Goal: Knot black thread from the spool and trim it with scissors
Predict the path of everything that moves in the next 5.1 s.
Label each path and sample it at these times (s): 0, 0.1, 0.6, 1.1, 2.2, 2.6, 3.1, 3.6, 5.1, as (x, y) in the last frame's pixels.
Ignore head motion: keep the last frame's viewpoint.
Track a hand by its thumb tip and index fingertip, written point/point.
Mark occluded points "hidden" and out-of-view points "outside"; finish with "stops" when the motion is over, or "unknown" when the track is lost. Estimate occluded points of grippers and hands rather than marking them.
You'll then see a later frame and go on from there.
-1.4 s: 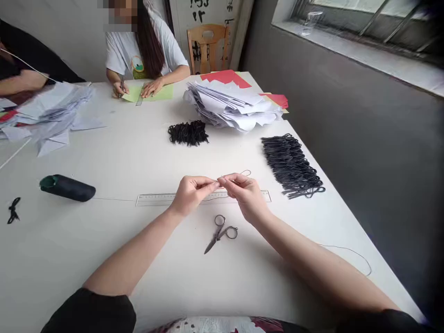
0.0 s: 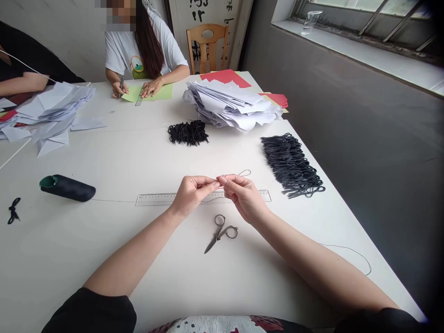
left hand: (221, 182)/(223, 188) (222, 181)/(222, 186) (215, 178)/(216, 183) (215, 179)/(214, 186) (212, 179)/(211, 183) (215, 181)/(211, 186) (217, 178)/(216, 183) (218, 181)/(219, 185) (215, 176)/(215, 181)
right hand: (221, 178)/(220, 183) (221, 178)/(222, 183) (223, 178)/(215, 176) (228, 169)/(221, 173) (221, 181)/(216, 180) (222, 178)/(220, 183) (219, 180)/(213, 175) stops

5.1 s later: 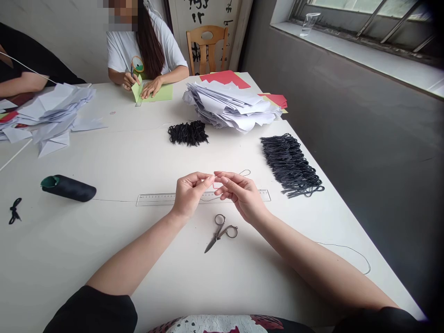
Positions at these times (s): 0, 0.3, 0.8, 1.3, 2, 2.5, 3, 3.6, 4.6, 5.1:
black thread strand: (214, 178) (216, 179) (217, 179) (218, 180) (216, 178) (219, 181) (212, 175) (215, 192) (217, 197) (218, 193)
left hand: (215, 176)/(215, 181) (215, 178)/(215, 183) (215, 179)/(214, 183) (217, 180)/(215, 185) (216, 178)/(216, 181) (220, 181)/(219, 187) (178, 177)/(177, 179) (130, 194)/(133, 188) (171, 198)/(170, 202) (170, 199)/(170, 202)
right hand: (221, 178)/(215, 175) (225, 173)/(219, 176) (223, 176)/(220, 179) (226, 175)/(222, 181) (222, 177)/(215, 173) (224, 175)/(226, 181) (258, 164)/(262, 171) (307, 178)/(306, 186) (283, 190)/(282, 196) (304, 181)/(308, 187)

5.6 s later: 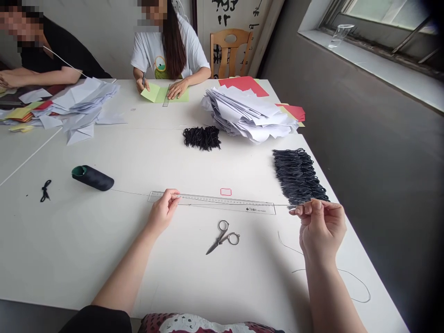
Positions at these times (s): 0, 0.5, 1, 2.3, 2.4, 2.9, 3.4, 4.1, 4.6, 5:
black thread strand: (229, 205) (231, 203) (229, 202) (205, 185) stops
left hand: (179, 199)/(179, 196) (192, 206)/(192, 201) (191, 204)/(191, 206) (197, 179)/(200, 174) (197, 179)/(199, 175) (198, 183)/(204, 180) (200, 182)/(203, 190) (196, 182)/(196, 188) (193, 184)/(195, 190) (199, 180)/(202, 182)
right hand: (317, 201)/(316, 206) (297, 201)/(297, 206) (269, 205)/(268, 208) (211, 182)/(206, 185) stops

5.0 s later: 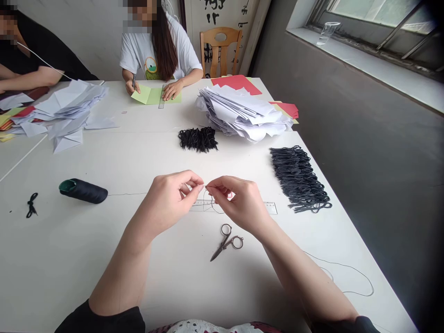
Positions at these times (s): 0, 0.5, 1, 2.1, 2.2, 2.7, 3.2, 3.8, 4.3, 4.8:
black thread strand: (206, 194) (206, 194) (206, 194) (204, 195) (204, 195) (206, 196) (206, 193) (206, 193) (233, 196) (276, 201)
left hand: (200, 187)/(203, 189) (197, 189)/(200, 193) (195, 189)/(198, 195) (193, 188)/(194, 195) (193, 187)/(194, 195) (194, 189)/(195, 197) (191, 186)/(192, 191) (190, 187)/(192, 193) (189, 192)/(187, 193) (162, 178)/(165, 172)
right hand: (211, 190)/(207, 194) (207, 190)/(206, 197) (207, 190)/(206, 197) (207, 190)/(205, 196) (206, 190)/(204, 196) (209, 192)/(206, 198) (211, 190)/(206, 195) (213, 190)/(207, 194) (276, 148)/(273, 153) (352, 160)/(338, 158)

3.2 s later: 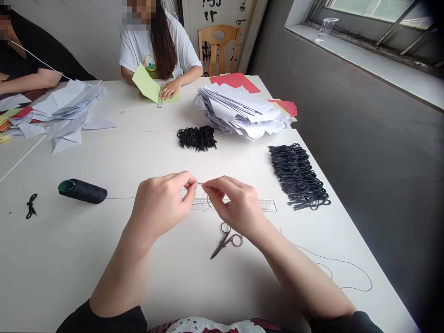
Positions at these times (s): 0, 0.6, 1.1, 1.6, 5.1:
black thread strand: (204, 191) (205, 191) (231, 194) (274, 198) (282, 289)
black thread spool with green core: (83, 191) (83, 191) (83, 191) (83, 191) (67, 190)
left hand: (190, 185)/(190, 190) (189, 186)/(191, 191) (188, 191)/(186, 192) (160, 177)/(164, 172) (90, 181)/(60, 178)
right hand: (209, 189)/(204, 193) (211, 189)/(206, 192) (274, 145)/(270, 150) (349, 156)/(334, 155) (324, 224)/(317, 234)

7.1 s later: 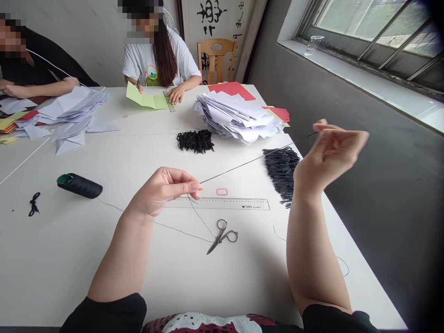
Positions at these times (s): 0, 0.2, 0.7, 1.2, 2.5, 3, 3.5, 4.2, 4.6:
black thread strand: (225, 172) (219, 188) (205, 186) (211, 183) (224, 181) (218, 197) stops
small metal scissors: (221, 237) (221, 237) (221, 237) (221, 237) (221, 237) (221, 237) (221, 242) (229, 221) (228, 220)
left hand: (201, 186)/(200, 192) (203, 184)/(202, 189) (208, 182)/(206, 189) (211, 186)/(208, 193) (219, 193)/(218, 200) (215, 185)/(215, 191) (216, 186)/(216, 192) (224, 197)/(221, 203) (224, 197)/(221, 203)
right hand: (322, 132)/(314, 138) (251, 166)/(249, 170) (207, 184)/(203, 183) (227, 176)/(222, 181) (252, 161)/(247, 167) (241, 203)/(238, 208) (236, 238)/(230, 241) (225, 238)/(249, 231) (225, 236)/(247, 232)

